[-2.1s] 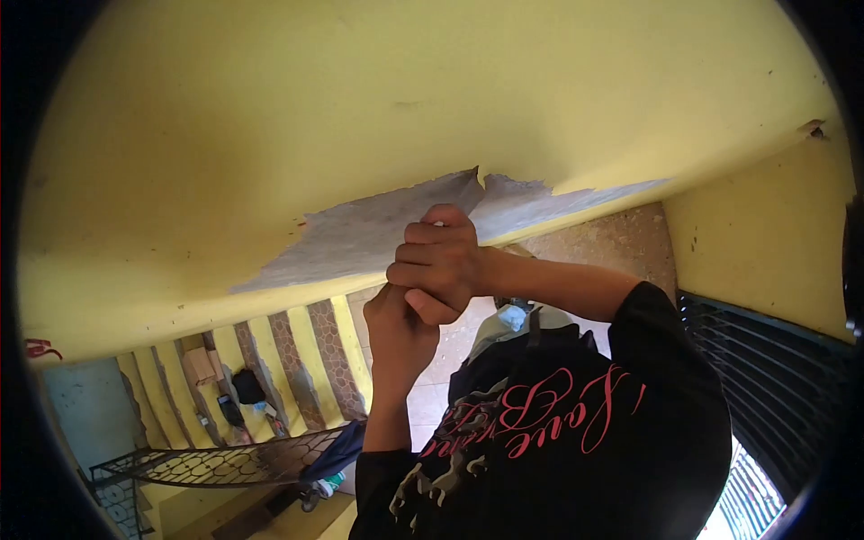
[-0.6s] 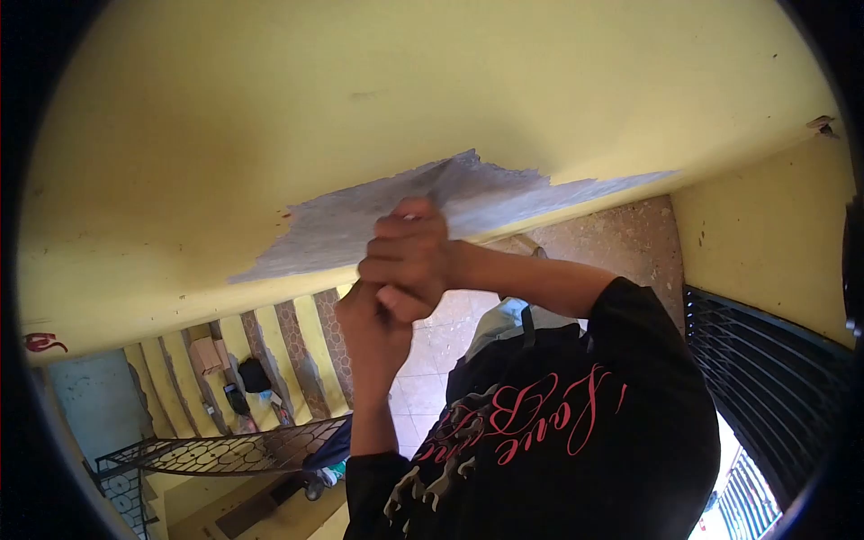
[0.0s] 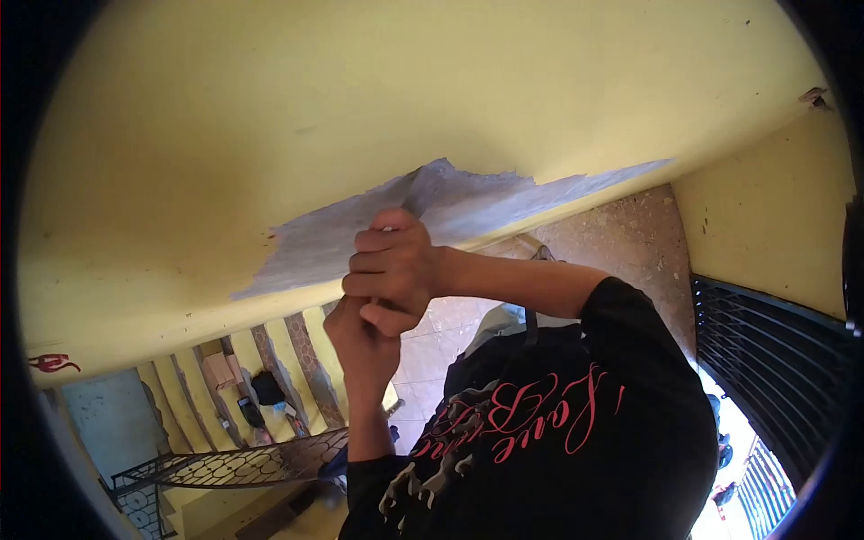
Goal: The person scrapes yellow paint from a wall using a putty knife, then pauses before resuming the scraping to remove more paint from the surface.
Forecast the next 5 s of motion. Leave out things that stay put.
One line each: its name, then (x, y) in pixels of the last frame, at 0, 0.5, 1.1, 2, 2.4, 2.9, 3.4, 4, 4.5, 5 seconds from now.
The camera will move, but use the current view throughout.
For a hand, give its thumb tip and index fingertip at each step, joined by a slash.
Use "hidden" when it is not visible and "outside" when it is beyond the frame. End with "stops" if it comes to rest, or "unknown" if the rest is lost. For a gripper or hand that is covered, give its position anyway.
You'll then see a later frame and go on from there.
metal putty knife: (414, 201) (444, 183) (433, 186) (434, 189) (485, 162) (455, 183) (461, 181) (425, 190) (437, 188) (439, 187)
left hand: (395, 295)/(385, 287) (401, 284)/(389, 279) (395, 284)/(388, 273) (395, 276)/(385, 278) (429, 259)/(412, 247) (412, 274)/(401, 270) (417, 269)/(405, 266) (397, 285)/(387, 273) (403, 288)/(391, 280) (403, 285)/(394, 275)
right hand: (374, 300)/(377, 282) (380, 292)/(380, 273) (372, 295)/(384, 278) (379, 286)/(387, 267) (399, 263)/(410, 247) (395, 284)/(391, 266) (396, 279)/(405, 261) (375, 290)/(386, 276) (375, 294)/(384, 276) (380, 290)/(379, 270)

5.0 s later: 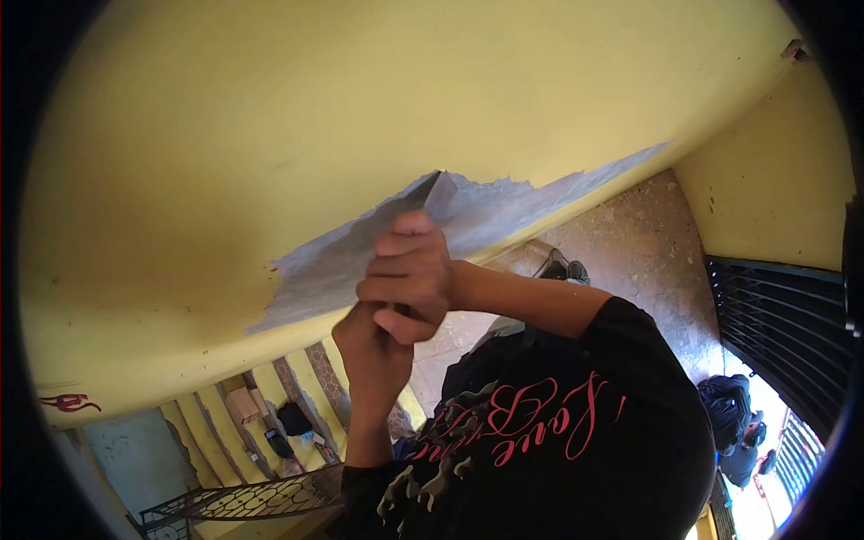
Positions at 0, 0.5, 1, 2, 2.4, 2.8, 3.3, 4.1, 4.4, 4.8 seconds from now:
metal putty knife: (433, 204) (416, 215) (430, 206) (436, 208) (435, 204) (432, 206) (443, 203) (444, 203) (447, 202) (443, 208)
left hand: (409, 305)/(399, 296) (393, 305)/(385, 307) (404, 299)/(396, 304) (405, 301)/(398, 304) (408, 299)/(399, 307) (412, 302)/(404, 298) (422, 300)/(411, 292) (419, 294)/(410, 301) stops
right hand: (386, 313)/(383, 293) (373, 320)/(372, 301) (382, 315)/(383, 297) (386, 318)/(385, 300) (385, 316)/(395, 297) (386, 315)/(396, 298) (401, 311)/(393, 290) (402, 312)/(397, 292) (400, 313)/(408, 296) (402, 313)/(397, 296)

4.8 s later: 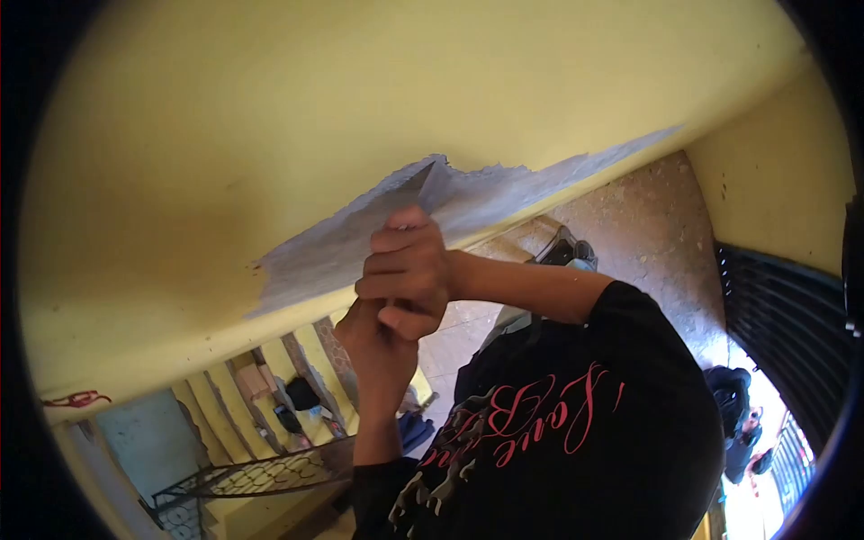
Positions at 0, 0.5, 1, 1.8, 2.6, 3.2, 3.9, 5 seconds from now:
metal putty knife: (427, 198) (425, 195) (425, 200) (449, 180) (435, 189) (438, 213) (431, 205) (440, 202)
left hand: (398, 294)/(390, 297) (410, 289)/(397, 278) (415, 295)/(402, 285) (409, 288)/(399, 282) (401, 283)/(392, 291) (433, 296)/(425, 299) (424, 283)/(412, 279) (429, 284)/(421, 282)
right hand: (382, 309)/(379, 291) (389, 307)/(391, 289) (394, 311)/(386, 292) (393, 299)/(398, 282) (390, 302)/(379, 283) (418, 306)/(411, 295) (412, 292)/(396, 280) (419, 292)/(408, 281)

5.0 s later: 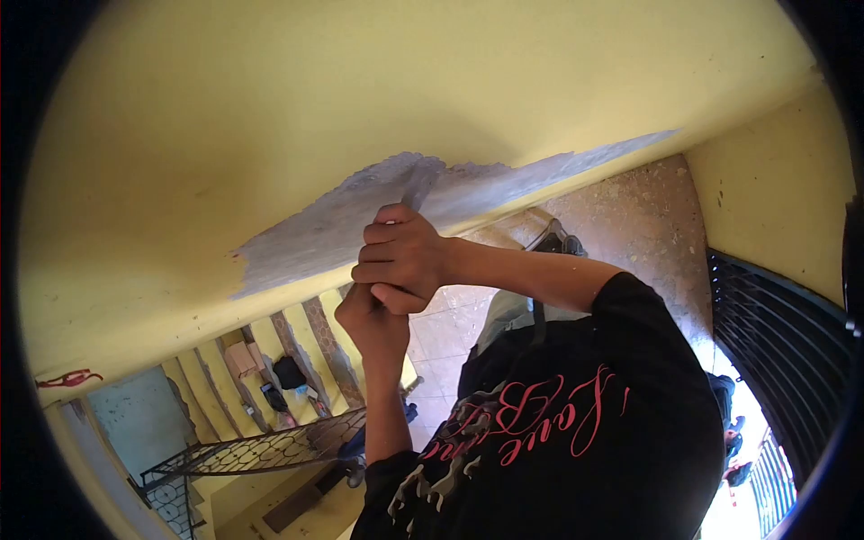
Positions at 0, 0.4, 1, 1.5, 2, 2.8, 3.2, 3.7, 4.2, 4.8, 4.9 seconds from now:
metal putty knife: (414, 196) (467, 163) (411, 196) (388, 201) (373, 204) (349, 211) (401, 183) (423, 161) (412, 168) (404, 188) (406, 185)
left hand: (400, 276)/(392, 273) (420, 260)/(410, 250) (385, 288)/(374, 289) (360, 292)/(357, 304) (345, 300)/(340, 304) (337, 308)/(329, 315) (378, 280)/(368, 284) (389, 263)/(381, 266) (381, 269)/(375, 276) (381, 280)/(373, 284) (383, 276)/(377, 280)
right hand: (388, 284)/(378, 272) (410, 262)/(395, 243) (368, 294)/(355, 282) (348, 309)/(344, 294) (356, 311)/(327, 291) (320, 296)/(322, 288) (356, 268)/(360, 261) (367, 250)/(371, 245) (363, 259)/(364, 255) (362, 270)/(364, 264) (367, 265)/(370, 259)

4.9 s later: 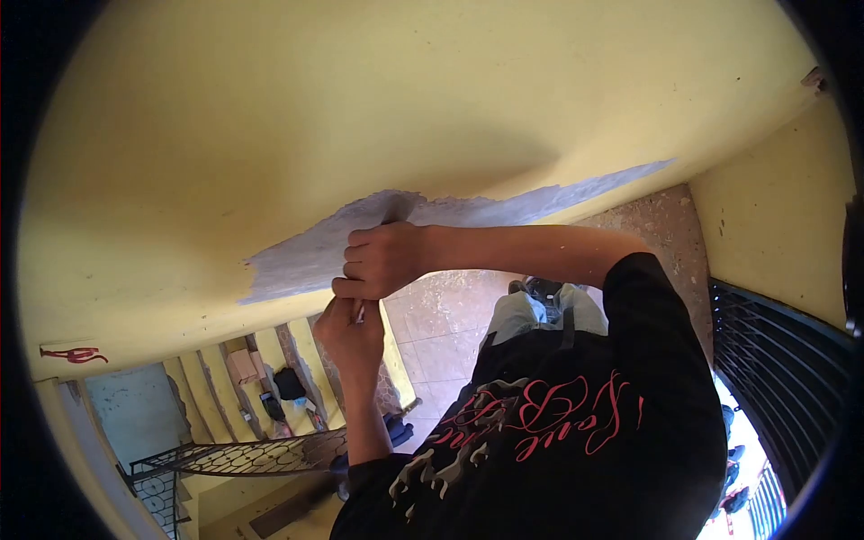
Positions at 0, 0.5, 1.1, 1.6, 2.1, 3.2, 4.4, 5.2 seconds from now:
metal putty knife: (394, 215) (437, 195) (391, 258) (412, 231) (411, 234) (433, 210) (428, 206) (415, 201)
left hand: (371, 293)/(365, 295) (391, 270)/(385, 270) (389, 294)/(379, 286) (408, 291)/(396, 271) (408, 293)/(394, 268) (430, 278)/(431, 248) (423, 278)/(422, 249) (409, 279)/(415, 243)
right hand: (357, 282)/(359, 277) (376, 258)/(377, 254) (429, 314)/(423, 282) (388, 298)/(417, 235) (397, 283)/(419, 231) (412, 255)/(433, 219) (408, 251)/(431, 214) (396, 250)/(419, 209)

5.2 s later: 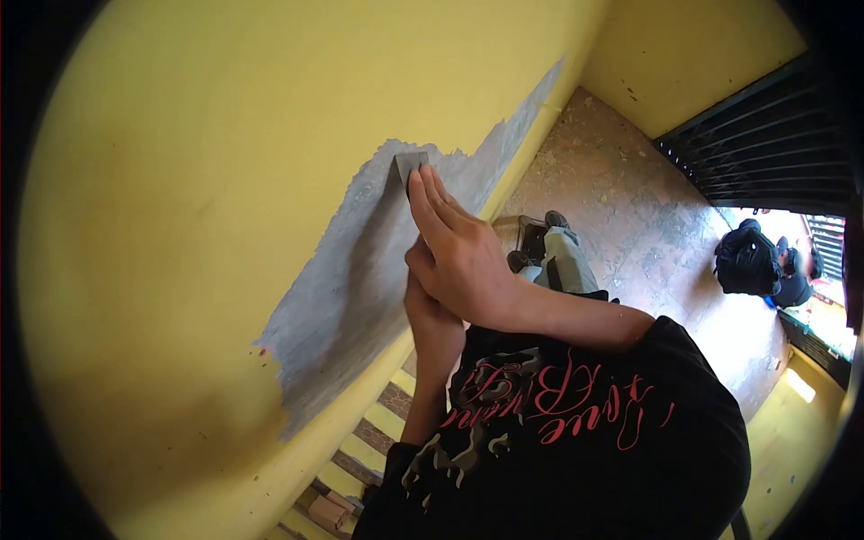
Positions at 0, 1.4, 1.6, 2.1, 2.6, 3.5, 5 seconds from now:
metal putty knife: (408, 175) (412, 134) (406, 163) (407, 153) (402, 156) (388, 163) (418, 153)
left hand: (450, 265)/(429, 228) (426, 254)/(414, 217) (435, 274)/(417, 235) (428, 267)/(410, 231) (429, 270)/(420, 244) (428, 275)/(431, 260) (452, 260)/(448, 237)
right hand: (421, 235)/(422, 167) (410, 219)/(422, 142) (413, 233)/(421, 160) (410, 223)/(423, 146) (408, 234)/(416, 159) (400, 234)/(405, 156) (424, 212)/(432, 149)

